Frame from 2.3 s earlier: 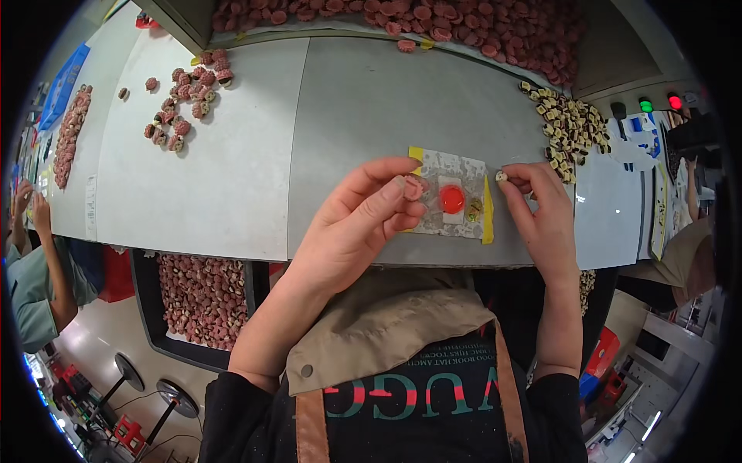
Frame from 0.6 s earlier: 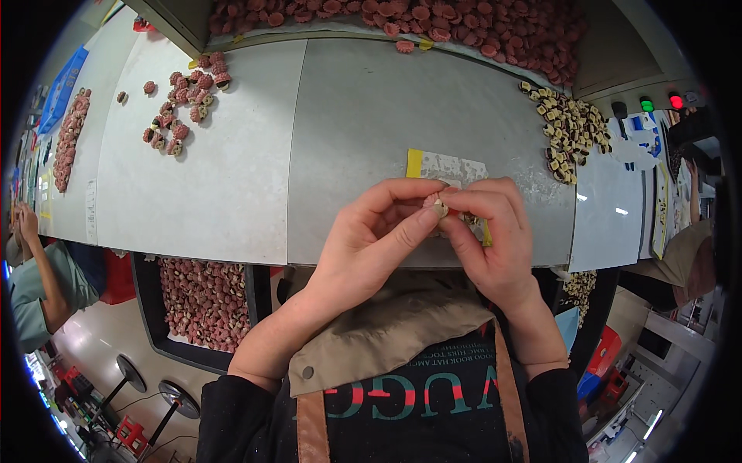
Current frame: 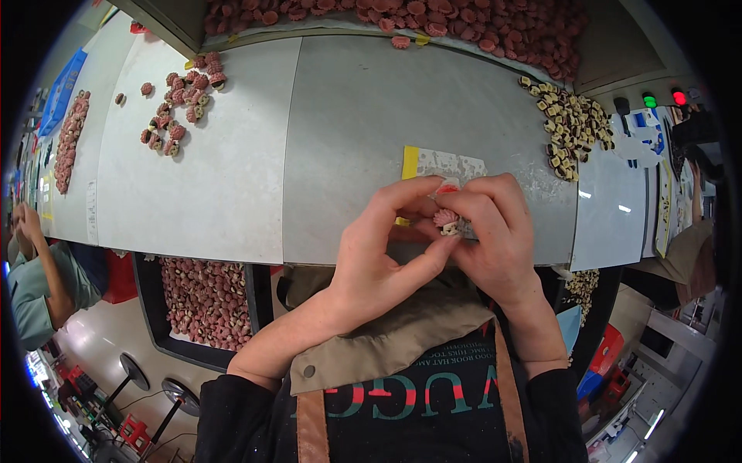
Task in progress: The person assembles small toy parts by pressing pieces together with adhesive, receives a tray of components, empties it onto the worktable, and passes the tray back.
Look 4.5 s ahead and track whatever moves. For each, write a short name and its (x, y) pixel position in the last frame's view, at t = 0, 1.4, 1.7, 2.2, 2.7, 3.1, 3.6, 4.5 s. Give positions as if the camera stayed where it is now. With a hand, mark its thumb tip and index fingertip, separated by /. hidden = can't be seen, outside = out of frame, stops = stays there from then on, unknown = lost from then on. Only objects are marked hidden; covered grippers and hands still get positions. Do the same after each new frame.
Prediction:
pink toy cap: (400, 42) (400, 42) (407, 62) (387, 160) (402, 179) (405, 182) (407, 181) (428, 190)
cream and brown toy head: hidden hidden (539, 135) (529, 151) (508, 159) (502, 158) (493, 168) (449, 201)
left hand: (442, 244)/(430, 175) (340, 74)/(348, 35) (440, 60)/(438, 43) (403, 142)/(424, 133) (396, 174)/(418, 154) (389, 187)/(406, 159) (379, 185)/(402, 162) (404, 189)/(420, 174)
right hand: (438, 226)/(446, 202) (565, 101)/(569, 90) (548, 145)/(550, 132) (533, 163)/(536, 147) (522, 175)/(521, 152) (506, 170)/(511, 156) (502, 179)/(502, 162) (458, 210)/(454, 189)

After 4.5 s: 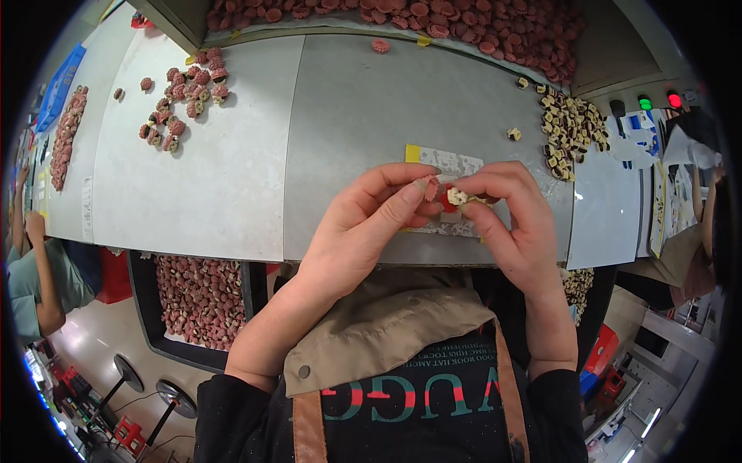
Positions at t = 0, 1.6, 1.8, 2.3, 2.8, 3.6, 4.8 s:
pink toy cap: hidden hidden hidden (520, 136) (520, 136) (520, 136) (444, 160)
cream and brown toy head: (514, 134) (514, 134) (514, 134) (523, 172) (516, 159) (517, 158) (514, 166)
left hand: (414, 184)/(428, 170) (384, 159)/(387, 122) (340, 70)/(352, 32) (496, 56)/(498, 43) (698, 345)/(678, 373) unknown
right hand: (466, 206)/(463, 185) (500, 180)/(508, 153) (553, 139)/(556, 120) (559, 177)/(566, 166) (571, 181)/(581, 171) (574, 186)/(582, 169) (569, 183)/(570, 171)

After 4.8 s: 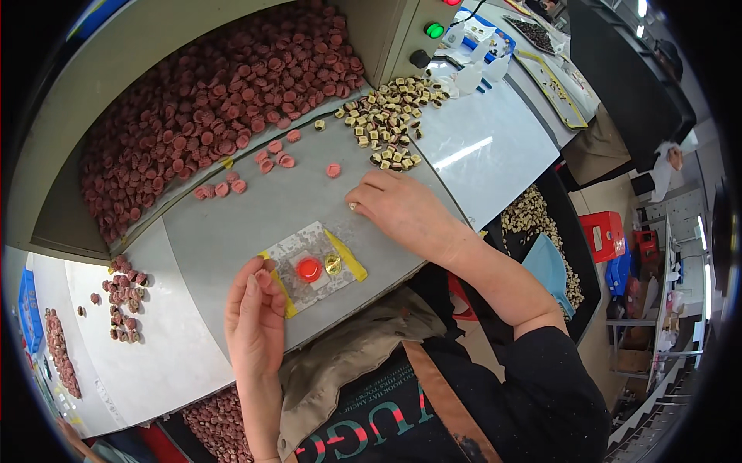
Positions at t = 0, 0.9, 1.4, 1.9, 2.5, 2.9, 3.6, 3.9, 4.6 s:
pink toy cap: (263, 278) (258, 292) (257, 297) (266, 295) (279, 301) (286, 293) (212, 303) (211, 318) hidden
cream and brown toy head: (354, 206) (298, 282) (297, 284) (279, 290) (281, 297) (291, 292) (203, 308) (200, 324) hidden
left hand: (253, 282)/(256, 260) (217, 322)/(226, 294) (218, 328)/(222, 302) (217, 324)/(229, 305) (238, 324)/(224, 296) (265, 320)/(235, 293) (161, 326)/(182, 300) (153, 345)/(173, 326) (346, 185)/(345, 170)
right hand: (363, 212)/(357, 202) (284, 303)/(267, 294) (283, 304)/(268, 297) (255, 316)/(240, 305) (249, 319)/(230, 305) (266, 316)/(247, 309) (343, 196)/(333, 172) (359, 196)/(348, 177) (387, 212)/(382, 200)

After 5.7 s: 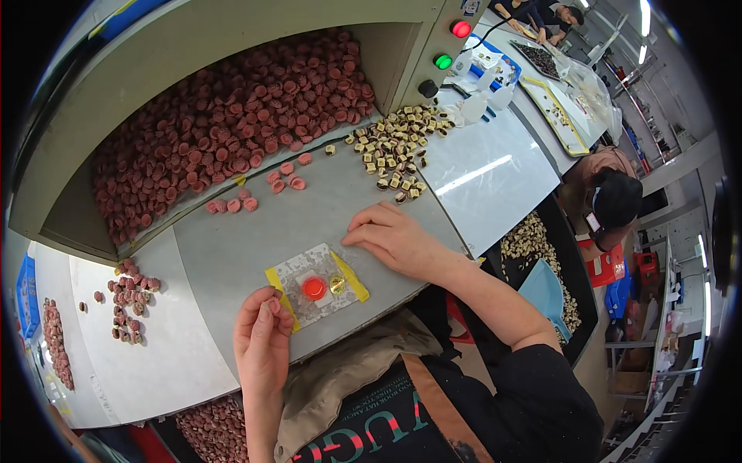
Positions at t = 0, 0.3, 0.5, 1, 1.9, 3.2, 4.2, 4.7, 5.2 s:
pink toy cap: (274, 304) (269, 312) (272, 304) (276, 305) (284, 302) (309, 309) (167, 272) stops
cream and brown toy head: (345, 230) (336, 232) (351, 229) (343, 237) (325, 283) (324, 304) (171, 271) stops
pink toy cap: (250, 204) (250, 204) (250, 204) (250, 204) (250, 204) (250, 204) hidden hidden (272, 299)
cream and brown toy head: (330, 149) (330, 149) (330, 149) (330, 149) (330, 149) (330, 149) (319, 160) (344, 237) (348, 238)
left hand: (261, 309)/(266, 288) (256, 315)/(261, 293) (243, 317)/(249, 294) (229, 333)/(240, 308) (231, 335)/(242, 312) (278, 343)/(239, 313) (233, 230)/(229, 214) (230, 282)/(230, 268) (223, 329)/(236, 307)
right hand: (359, 247)/(348, 240) (333, 244)/(325, 232) (341, 253)/(331, 233) (315, 265)/(311, 253) (292, 316)/(279, 309) (274, 337)/(264, 326) (302, 176)/(295, 167) (320, 261)/(309, 249) (318, 268)/(309, 259)

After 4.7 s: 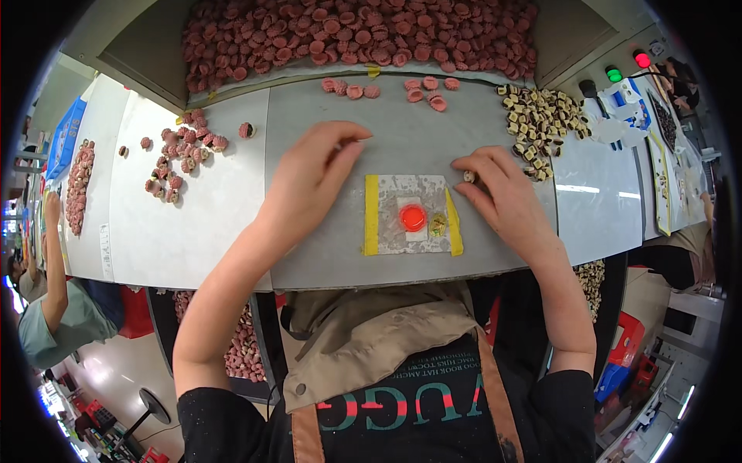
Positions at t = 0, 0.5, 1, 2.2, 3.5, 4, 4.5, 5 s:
pink toy cap: hidden (343, 209) (344, 215) (354, 221) hidden hidden hidden hidden
cream and brown toy head: (468, 177) (446, 186) (380, 226) (356, 223) (313, 195) hidden hidden hidden
left hand: (358, 155)/(360, 139) (320, 207)/(346, 187) (326, 216)/(349, 194) (350, 220)/(365, 202) (310, 202)/(309, 181) (491, 112)/(515, 94) (455, 102)/(462, 87) (420, 122)/(428, 108)
right hand: (468, 185)/(464, 165) (464, 191)/(459, 176) (402, 231)/(395, 216) (376, 229)/(371, 210) (440, 200)/(445, 165) (544, 140)/(546, 130) (540, 186)/(541, 169) (533, 204)/(534, 190)

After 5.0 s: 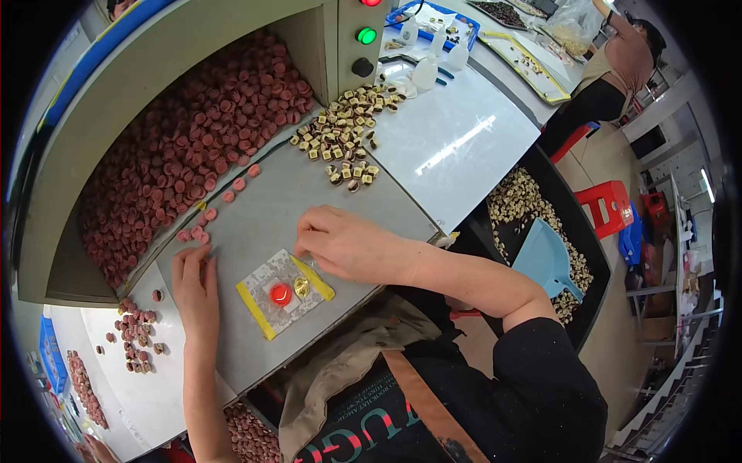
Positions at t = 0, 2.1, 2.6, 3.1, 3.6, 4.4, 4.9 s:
pink toy cap: hidden (255, 318) (255, 319) (274, 329) (272, 323) hidden hidden
cream and brown toy head: hidden (233, 341) (213, 349) (231, 361) (231, 356) hidden hidden
left hand: (208, 263)/(206, 249) (201, 358)/(206, 341) (207, 358)/(213, 344) (220, 363)/(214, 338) (238, 362)/(203, 340) (199, 252)/(192, 228) (218, 231)/(213, 216)
right hand: (317, 255)/(301, 250) (242, 344)/(227, 334) (221, 354)/(206, 347) (236, 373)/(213, 360) (238, 356)/(223, 353) (345, 193)/(337, 181) (343, 195)/(337, 180)

